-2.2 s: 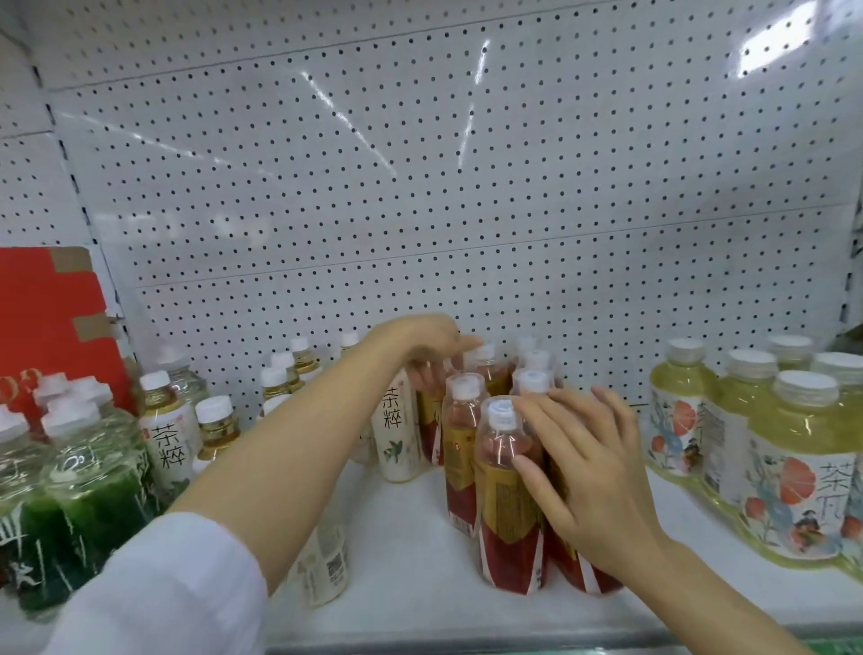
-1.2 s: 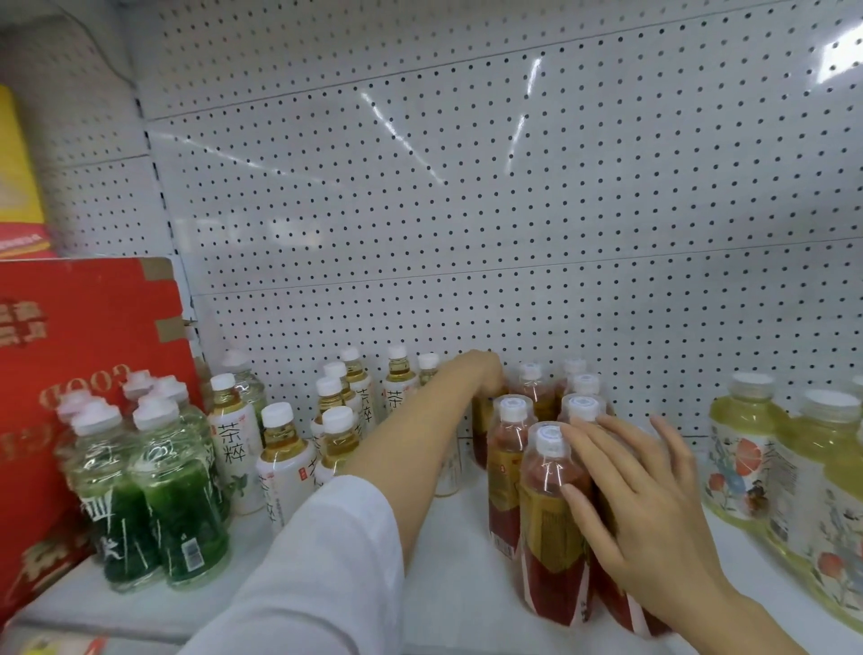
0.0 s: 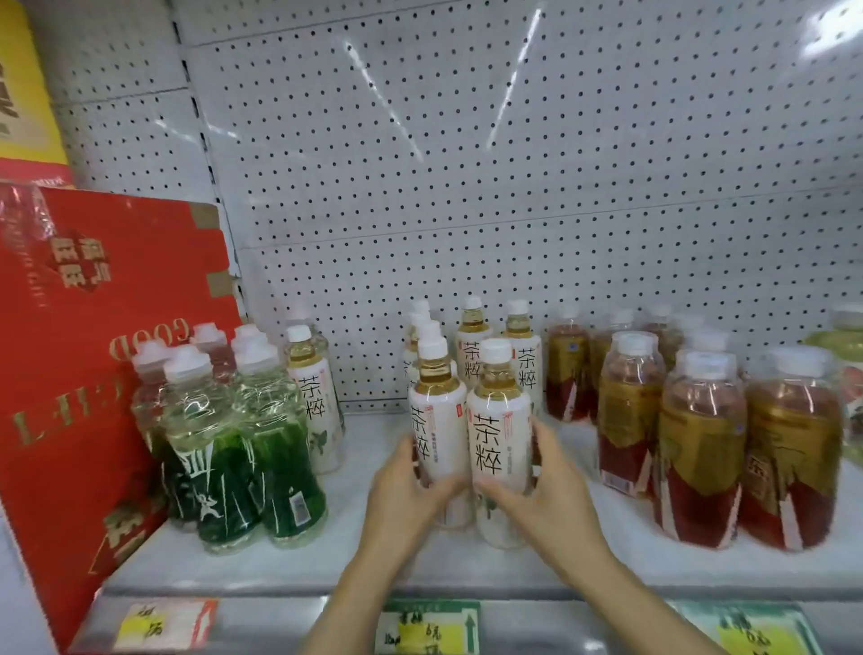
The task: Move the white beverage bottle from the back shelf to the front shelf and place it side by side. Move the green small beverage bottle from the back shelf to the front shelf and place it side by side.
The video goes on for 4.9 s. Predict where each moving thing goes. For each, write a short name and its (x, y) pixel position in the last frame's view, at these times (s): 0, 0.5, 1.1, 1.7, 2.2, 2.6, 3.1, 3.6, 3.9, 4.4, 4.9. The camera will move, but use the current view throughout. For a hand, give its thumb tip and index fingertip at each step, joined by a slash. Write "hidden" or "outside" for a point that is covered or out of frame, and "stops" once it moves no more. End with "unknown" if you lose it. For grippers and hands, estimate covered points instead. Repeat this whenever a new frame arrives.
white tea bottle with leaf label: (313, 401) (313, 401) (319, 406) (373, 418) (433, 440) (435, 426) stops
white tea bottle with flower label: (500, 443) (476, 417) (477, 409) (477, 409) (484, 423) (484, 421) (484, 421) (492, 421) (493, 405) stops
white tea bottle with flower label: (440, 429) (438, 388) stops
green sports-cap bottle: (206, 455) (206, 455) (206, 455) (206, 455) (206, 455) (206, 455) (206, 455) (206, 455) (206, 455) (213, 444) (272, 442)
green sports-cap bottle: (276, 448) (276, 448) (276, 448) (276, 448) (276, 448) (276, 448) (276, 448) (276, 448) (276, 448) (270, 437) (336, 452)
left hand: (476, 473)/(440, 431) (507, 461)/(447, 416) (310, 319)/(304, 308) (360, 343)/(355, 338) (436, 356)/(423, 328) (465, 432)/(419, 397) (467, 469)/(409, 402) (454, 484)/(407, 426) (380, 538)/(322, 492) (247, 468)/(180, 444) (308, 478)/(250, 439)
right hand: (471, 483)/(506, 412) (492, 408)/(524, 377) (447, 447)/(497, 355) (474, 444)/(522, 355) (463, 450)/(512, 357) (464, 444)/(525, 360) (471, 451)/(525, 366) (491, 469)/(528, 379) (429, 510)/(440, 439) (246, 472)/(312, 389) (321, 491)/(375, 395)

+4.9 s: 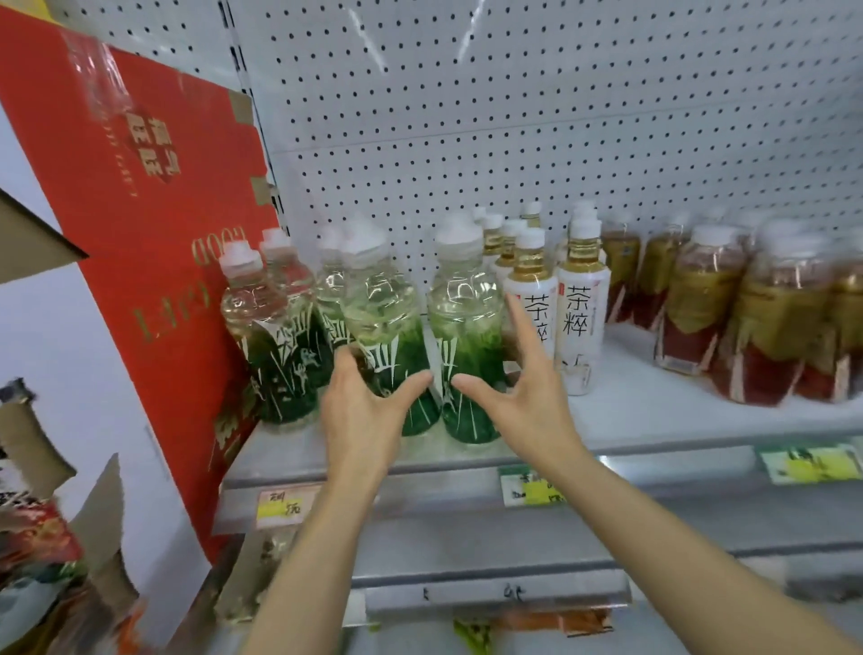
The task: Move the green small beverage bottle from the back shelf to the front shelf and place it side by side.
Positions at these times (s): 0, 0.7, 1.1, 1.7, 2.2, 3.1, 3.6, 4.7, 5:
green sports-cap bottle: (387, 338) (600, 331) stops
green sports-cap bottle: (468, 338) (684, 319) (667, 318) stops
green sports-cap bottle: (337, 304) (337, 304) (337, 304) (337, 304) (396, 328) (365, 312) (365, 312) (363, 333) (371, 327)
left hand: (431, 367)/(355, 339) (639, 358)/(559, 321) (574, 345)/(511, 314) (398, 361)/(361, 342) (321, 393)/(233, 364) (314, 380)/(259, 359) (332, 374)/(287, 344) (335, 379)/(299, 349) (343, 373)/(297, 354)
right hand: (452, 376)/(502, 283) (650, 345)/(723, 269) (661, 341)/(728, 280) (384, 349)/(414, 301) (387, 347)/(417, 313) (380, 263)/(403, 254) (376, 266)/(375, 260) (332, 371)/(369, 316) (362, 368)/(381, 330)

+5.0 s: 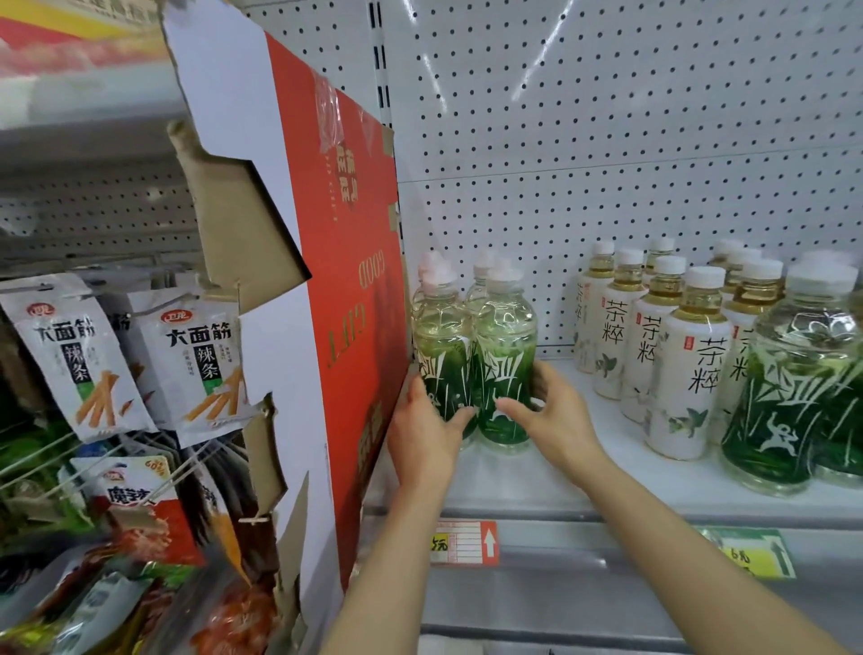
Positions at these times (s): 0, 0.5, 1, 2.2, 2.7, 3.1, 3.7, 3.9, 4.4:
green sports-cap bottle: (789, 385) (789, 385) (789, 385) (437, 376) (435, 385) (434, 381) stops
green sports-cap bottle: (844, 392) (844, 392) (844, 392) outside (527, 385) (501, 387) (509, 388) stops
green sports-cap bottle: (444, 354) (439, 355) (471, 331) stops
left hand: (474, 403)/(424, 379) (467, 406)/(408, 370) (756, 431)/(703, 381) (482, 416)/(425, 403) (465, 434)/(416, 403) (456, 450)/(419, 409) (462, 447)/(423, 411) (460, 449)/(415, 412) (462, 454)/(407, 412)
right hand: (496, 399)/(513, 362) (499, 398)/(522, 364) (815, 437)/(821, 409) (846, 429)/(855, 396) (496, 437)/(514, 411) (490, 460)/(518, 399) (495, 458)/(514, 404) (505, 450)/(524, 397) (506, 448)/(520, 409)

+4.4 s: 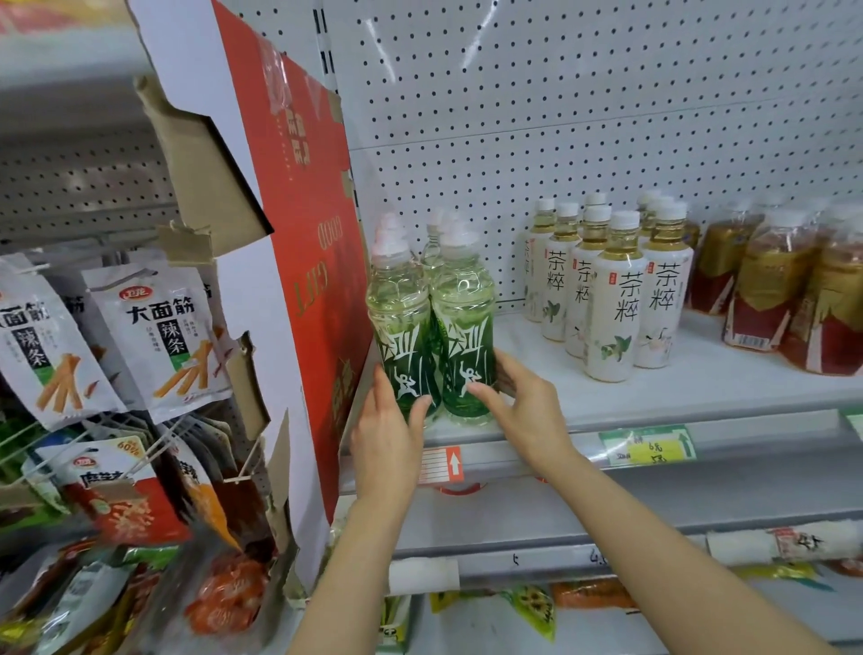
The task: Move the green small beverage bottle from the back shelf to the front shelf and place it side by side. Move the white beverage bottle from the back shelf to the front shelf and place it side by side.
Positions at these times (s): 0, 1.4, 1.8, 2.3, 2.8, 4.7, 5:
white tea bottle with leaf label: (616, 300) (594, 304) (568, 312) (614, 302) (618, 286) stops
white tea bottle with flower label: (662, 288) (650, 292) (688, 309) (617, 311) (546, 313) stops
white tea bottle with leaf label: hidden (798, 214) (798, 214) (798, 214) (681, 265) outside outside
white tea bottle: hidden (667, 231) (667, 231) (667, 231) (667, 231) (603, 263) (619, 249)
green sports-cap bottle: (464, 327) (551, 304) stops
left hand: (426, 392)/(374, 362) (635, 319)/(591, 287) (612, 321)/(568, 292) (701, 290)/(616, 248) (574, 283)/(522, 254) (804, 259)/(699, 202) (805, 197)/(741, 144)
right hand: (464, 382)/(475, 349) (630, 308)/(658, 271) (667, 325)/(691, 284) (642, 326)/(626, 276) (664, 280)/(687, 249) (592, 282)/(605, 264) (742, 262)/(681, 256)

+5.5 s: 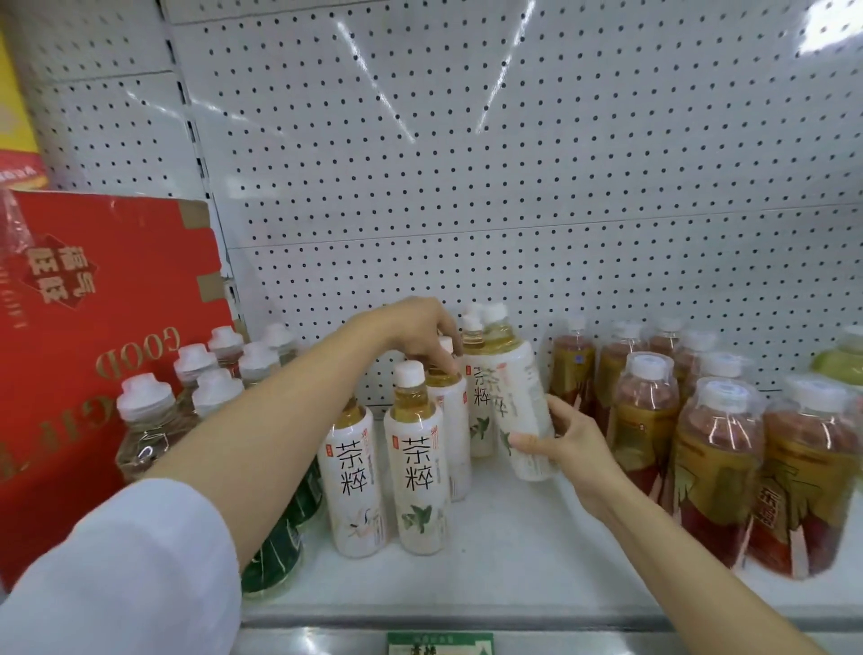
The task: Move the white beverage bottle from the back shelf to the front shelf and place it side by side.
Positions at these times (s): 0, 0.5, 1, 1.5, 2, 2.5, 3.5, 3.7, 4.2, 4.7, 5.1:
white tea bottle with leaf label: (417, 463) (417, 463) (417, 463) (426, 465) (492, 456) (477, 460) (475, 468) stops
white tea bottle with flower label: (353, 475) (353, 475) (353, 475) (349, 463) (426, 458) (416, 459) (412, 469) stops
white tea bottle with flower label: (450, 416) (433, 393) (412, 388) (412, 388) (412, 388) (415, 384) (419, 379) (423, 386) (408, 379) stops
white tea bottle with leaf label: (516, 394) (481, 406) (467, 407) (467, 407) (467, 407) (470, 393) (473, 373) (467, 380) stops
white tea bottle: (476, 385) (476, 385) (476, 385) (476, 385) (476, 385) (476, 385) (476, 385) (476, 385) (476, 385) (458, 354) (461, 353)
left hand: (459, 372)/(459, 356) (437, 369)/(429, 350) (438, 338)/(412, 340) (377, 449)/(328, 403) (455, 482)/(413, 425) (428, 492)/(414, 444) (426, 353)/(423, 341) (424, 354)/(421, 357) (415, 303)/(408, 294) (424, 340)/(426, 334) (429, 300)/(413, 294)
right hand: (507, 445)/(517, 398) (468, 457)/(483, 415) (481, 434)/(510, 396) (399, 485)/(436, 430) (469, 484)/(500, 425) (453, 493)/(494, 433) (480, 373)/(482, 350) (475, 375)/(474, 353) (482, 303)/(486, 293) (460, 333)/(466, 319) (472, 295)/(487, 289)

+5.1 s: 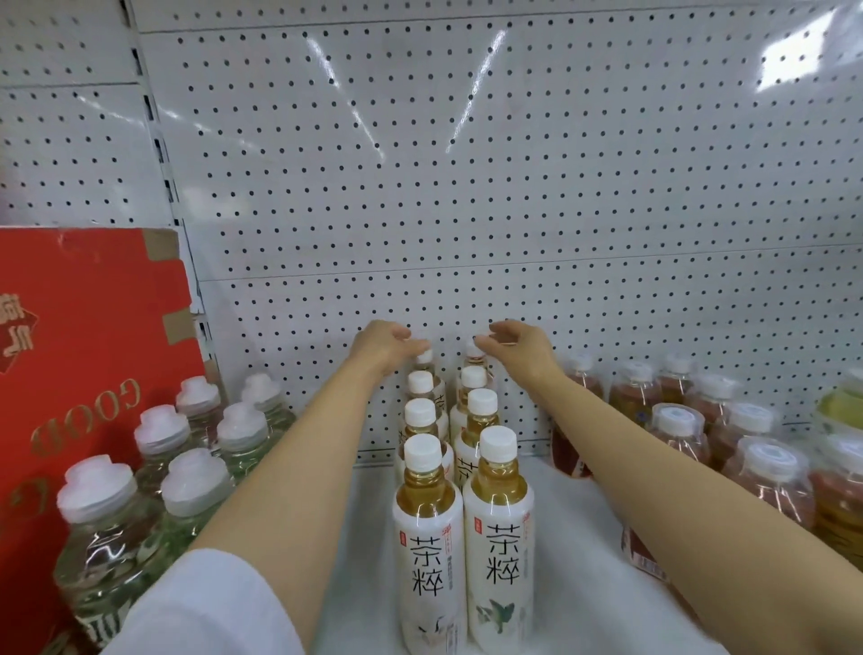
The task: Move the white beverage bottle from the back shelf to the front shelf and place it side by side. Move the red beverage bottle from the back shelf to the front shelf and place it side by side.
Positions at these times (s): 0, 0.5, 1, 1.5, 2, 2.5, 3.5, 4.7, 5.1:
red drink bottle with gold label: (771, 493) (771, 493) (771, 493) (771, 493) (734, 530) (634, 559) (625, 567) stops
red drink bottle with gold label: (841, 493) (841, 493) (841, 493) (841, 493) (801, 522) (851, 519) outside stops
red drink bottle with gold label: (676, 443) (676, 443) (676, 443) (676, 443) (676, 443) (676, 443) (669, 498) (566, 470) (566, 470)
red drink bottle with gold label: (743, 429) (743, 429) (743, 429) (743, 429) (743, 429) (743, 429) (747, 496) (789, 476) (789, 476)
red drink bottle with gold label: (635, 394) (635, 394) (635, 394) (635, 394) (635, 394) (635, 394) (635, 394) (635, 394) (627, 440)
red drink bottle with gold label: (712, 401) (712, 401) (712, 401) (712, 401) (712, 401) (712, 401) (712, 401) (712, 401) (720, 451)
left hand: (430, 341)/(409, 331) (425, 359)/(425, 366) (409, 328)/(403, 345) (660, 518)/(654, 476) (810, 567)/(685, 497) (692, 571)/(589, 528) (694, 447)/(690, 410) (655, 382)/(635, 348) (628, 392)/(630, 371)
right hand: (477, 336)/(489, 326) (464, 365)/(459, 371) (488, 358)/(482, 365) (743, 593)/(723, 554) (824, 564)/outside outside (735, 428)/(729, 394) (711, 387)/(690, 341) (702, 395)/(697, 375)

